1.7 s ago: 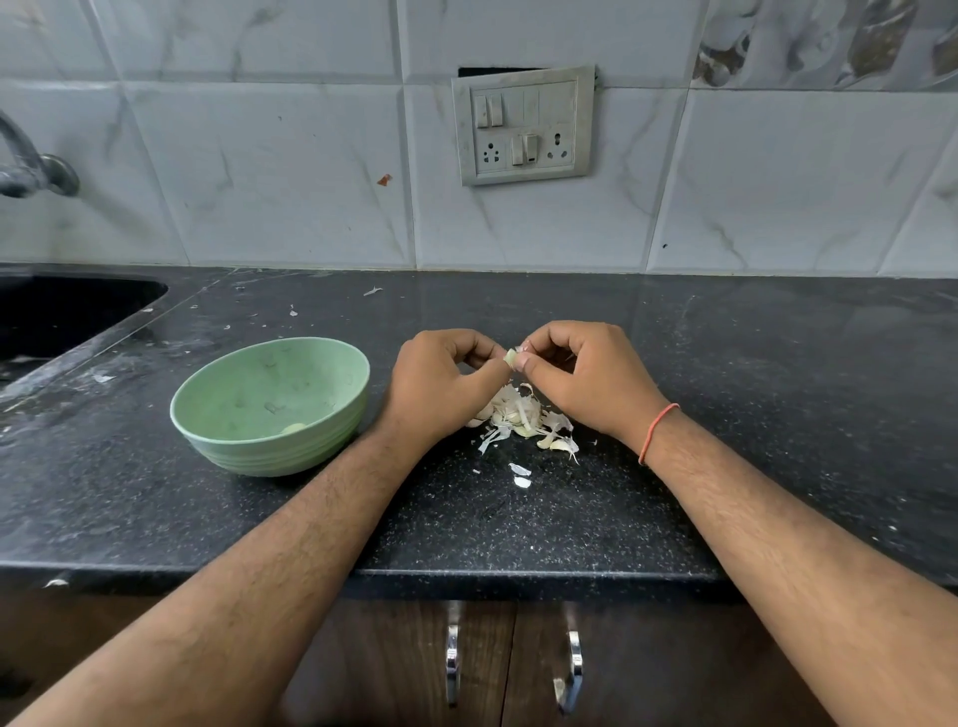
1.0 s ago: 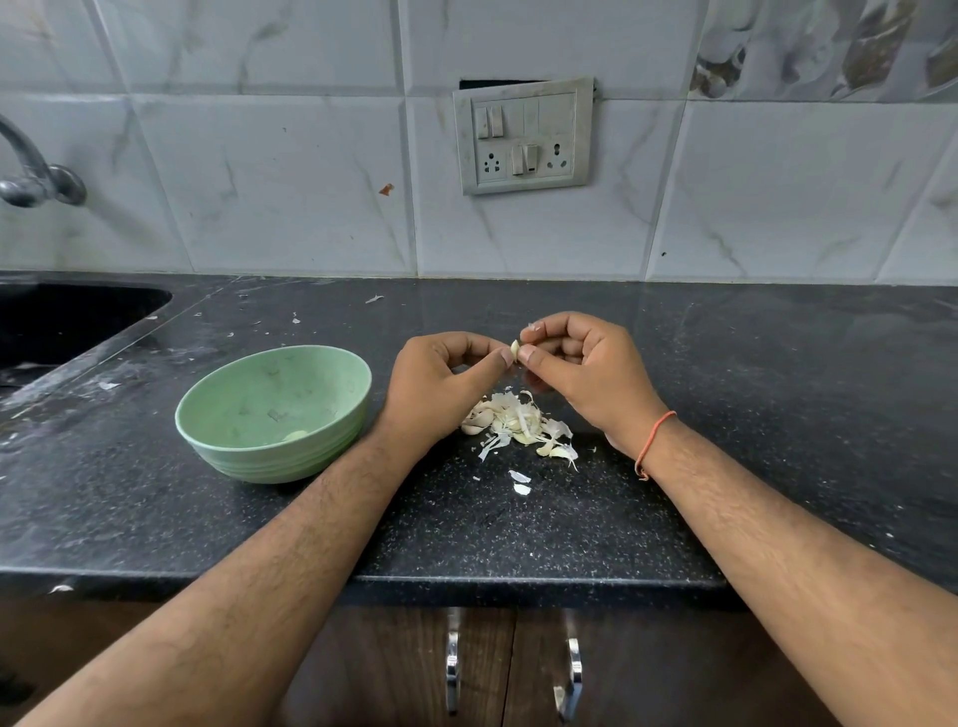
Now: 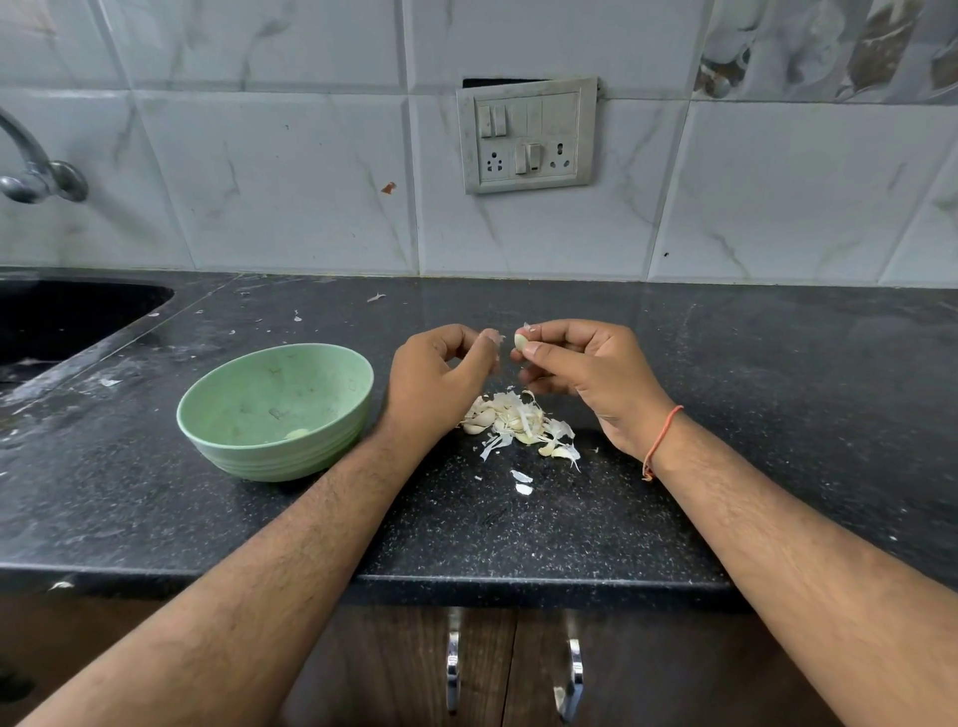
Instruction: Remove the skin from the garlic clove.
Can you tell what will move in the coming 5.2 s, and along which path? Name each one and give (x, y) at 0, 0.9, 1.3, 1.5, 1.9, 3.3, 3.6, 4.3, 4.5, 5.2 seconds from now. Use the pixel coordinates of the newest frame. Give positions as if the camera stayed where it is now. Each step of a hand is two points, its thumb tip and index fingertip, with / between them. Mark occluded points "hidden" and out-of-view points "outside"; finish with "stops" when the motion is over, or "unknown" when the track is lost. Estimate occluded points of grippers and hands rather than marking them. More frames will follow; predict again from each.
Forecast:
small pale garlic clove: (521, 340) (515, 346) (516, 350) (517, 353) (504, 341) (506, 360) (505, 361) (510, 356) (510, 360) (522, 350)
left hand: (492, 336)/(494, 364) (505, 355)/(509, 349) (508, 349)/(511, 353) (508, 352)/(509, 357) (495, 340)/(501, 351) (502, 365)/(505, 360) (500, 362)/(503, 360) (506, 354)/(504, 359) (502, 360)/(501, 367) (480, 364)/(503, 376)
right hand: (530, 352)/(524, 341) (527, 352)/(523, 348) (524, 353)/(529, 356) (525, 354)/(530, 361) (542, 327)/(534, 361) (517, 365)/(521, 360) (517, 362)/(516, 358) (528, 360)/(522, 359) (527, 362)/(522, 361) (526, 358)/(529, 354)

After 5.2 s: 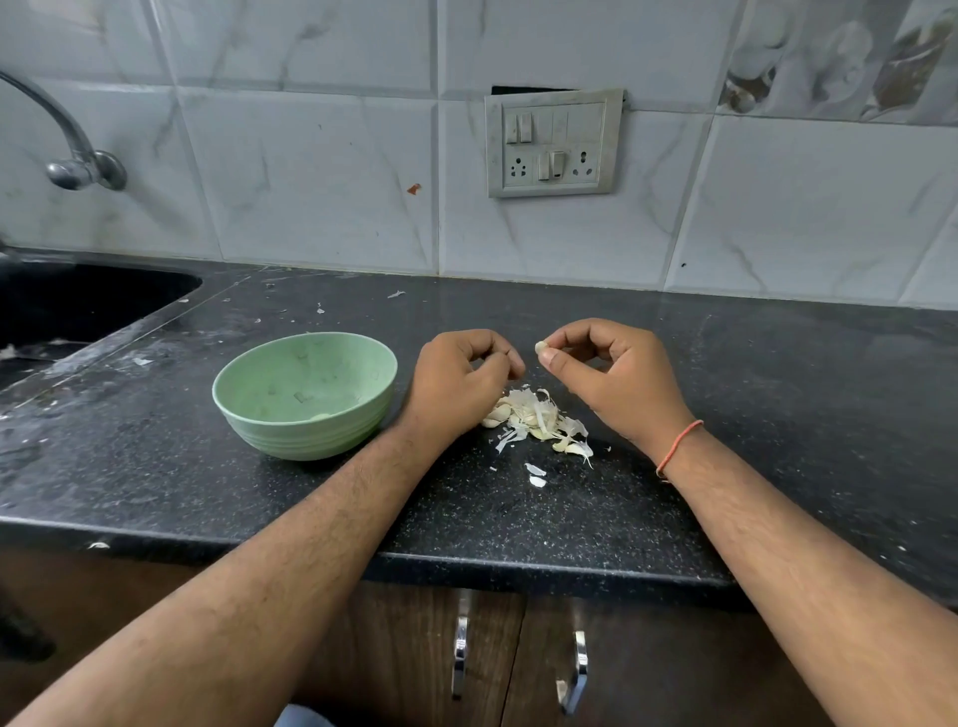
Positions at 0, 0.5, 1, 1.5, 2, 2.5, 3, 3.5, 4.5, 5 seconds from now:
left hand: (499, 359)/(521, 372) (533, 353)/(531, 347) (530, 362)/(525, 362) (518, 351)/(517, 365) (519, 340)/(524, 337) (528, 353)/(523, 356) (524, 358)/(521, 365) (503, 338)/(510, 364) (498, 315)/(507, 384) (530, 360)/(529, 338)

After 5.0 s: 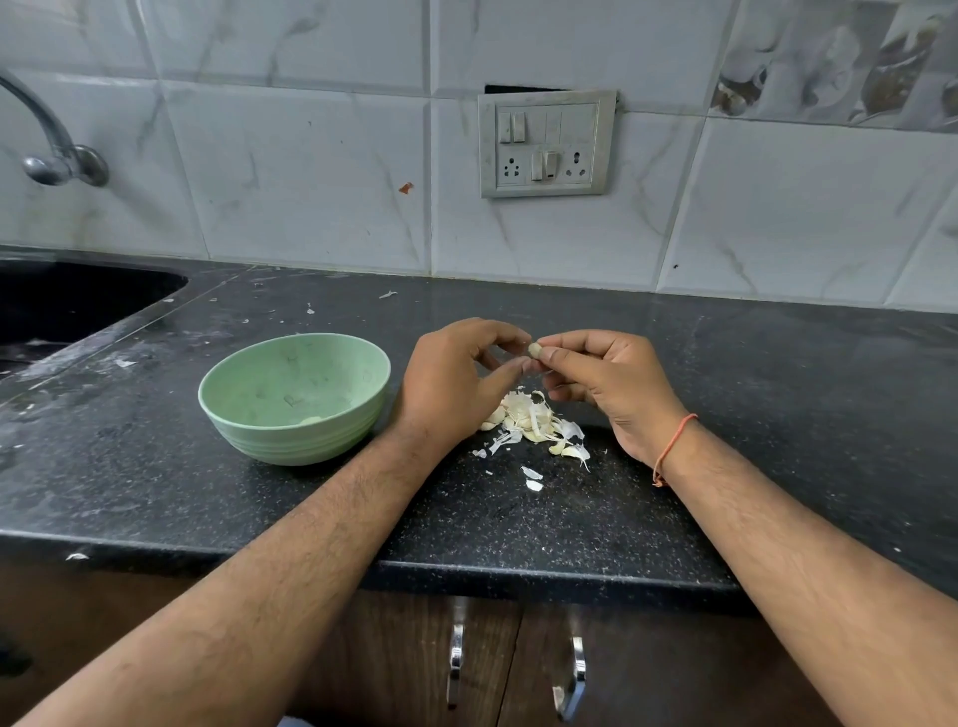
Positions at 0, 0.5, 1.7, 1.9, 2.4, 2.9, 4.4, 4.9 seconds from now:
small pale garlic clove: (534, 349) (530, 351) (530, 352) (531, 355) (537, 347) (527, 356) (531, 352) (533, 306)
left hand: (526, 362)/(525, 339) (525, 360)/(524, 359) (524, 353)/(529, 347) (521, 352)/(524, 353) (523, 356)/(518, 360) (520, 358)/(521, 363) (522, 354)/(525, 356) (515, 310)/(519, 325)
right hand: (544, 356)/(541, 350) (540, 360)/(538, 354) (537, 367)/(538, 355) (533, 368)/(538, 357) (542, 358)/(544, 351) (536, 370)/(537, 358) (541, 360)/(539, 355) (546, 317)/(542, 306)

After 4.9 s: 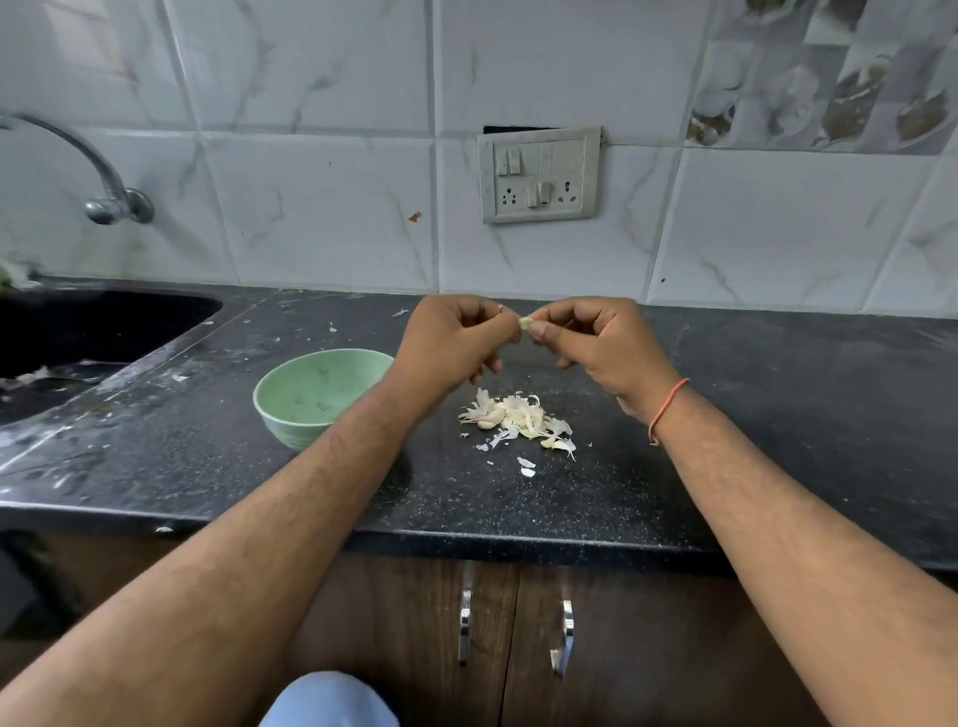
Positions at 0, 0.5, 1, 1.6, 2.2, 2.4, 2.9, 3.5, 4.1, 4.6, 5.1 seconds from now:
small pale garlic clove: (525, 322) (405, 307) (374, 359) (341, 416) stops
whitish garlic clove: hidden hidden hidden hidden hidden (524, 411) (530, 370) (526, 361) (539, 359) (538, 362) (530, 361)
left hand: (509, 327)/(512, 339) (383, 302)/(385, 315) (354, 337)/(353, 351) (515, 382)/(505, 396) (480, 393)/(497, 410) (500, 368)/(501, 390) (516, 369)/(522, 359) (524, 361)/(521, 354) (511, 352)/(522, 349) (524, 373)/(525, 347) (525, 369)/(529, 353)
right hand: (535, 332)/(531, 323) (413, 317)/(411, 316) (387, 369)/(391, 355) (547, 389)/(542, 387) (525, 422)/(523, 412) (525, 419)/(521, 411) (530, 376)/(531, 365) (532, 373)/(530, 347) (542, 368)/(532, 345) (539, 370)/(539, 347) (534, 372)/(534, 349)

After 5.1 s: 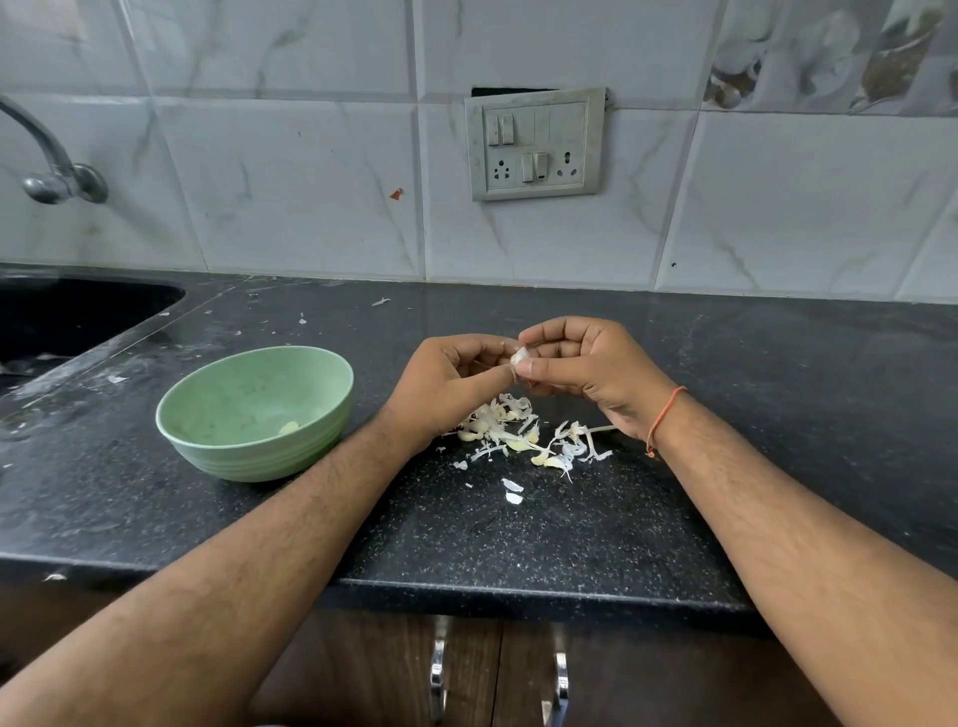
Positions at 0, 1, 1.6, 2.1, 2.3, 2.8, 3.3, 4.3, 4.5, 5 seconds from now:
whitish garlic clove: (519, 360) (507, 361) (502, 354) (500, 354) (501, 359) (519, 343) (495, 327) (534, 370) (541, 378) (518, 337)
left hand: (513, 370)/(518, 351) (510, 376)/(510, 363) (507, 371)/(504, 352) (494, 368)/(501, 350) (491, 370)/(502, 355) (502, 354)/(509, 342) (483, 335)/(486, 329) (482, 318)/(498, 349) (491, 335)/(500, 333) (507, 352)/(497, 325)
right hand: (523, 373)/(524, 345) (513, 372)/(511, 349) (503, 373)/(506, 372) (502, 373)/(504, 375) (506, 377)/(509, 381) (524, 357)/(521, 367) (524, 358)/(522, 369) (524, 345)/(527, 357) (533, 382)/(552, 394) (528, 340)/(520, 343)

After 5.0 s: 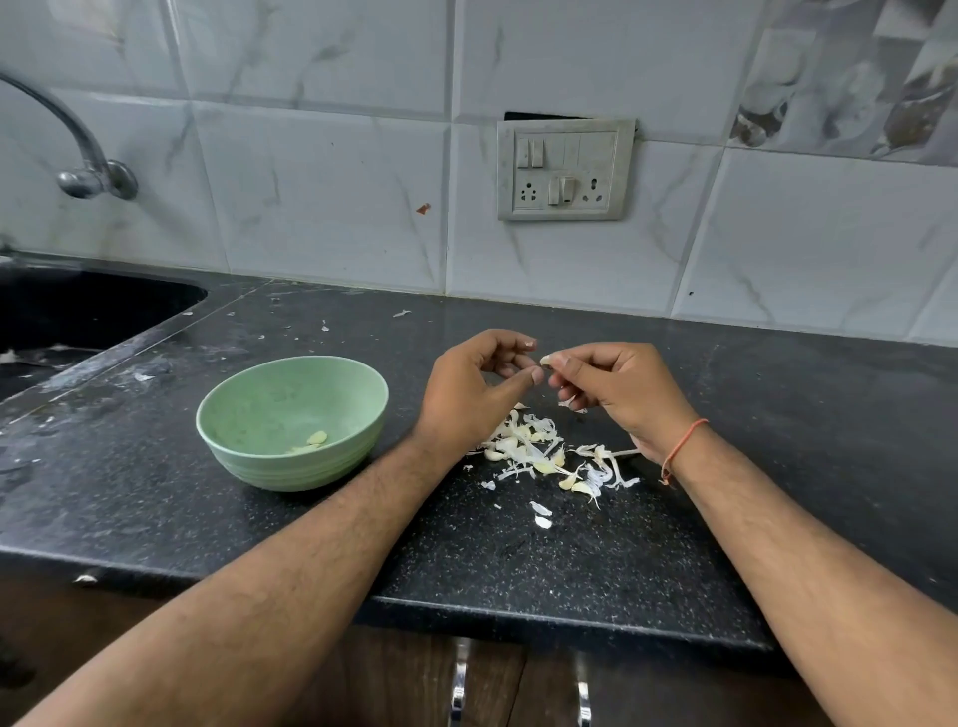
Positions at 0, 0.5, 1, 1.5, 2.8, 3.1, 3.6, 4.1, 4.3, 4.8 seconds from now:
whitish garlic clove: (548, 360) (540, 367) (535, 366) (541, 355) (535, 354) (532, 352) (550, 340) (545, 358) stops
left hand: (537, 374)/(528, 347) (534, 372)/(529, 337) (529, 369)/(532, 333) (532, 372)/(539, 333) (530, 359)/(534, 363) (528, 362)/(532, 363) (521, 368)/(529, 377) (539, 362)/(538, 349) (533, 359)/(532, 349) (530, 363)/(537, 357)
right hand: (558, 363)/(549, 365) (550, 375)/(543, 366) (541, 373)/(540, 362) (552, 363)/(544, 358) (549, 358)/(539, 356) (548, 357)/(537, 350) (561, 347)/(546, 346) (556, 360)/(544, 366) stops

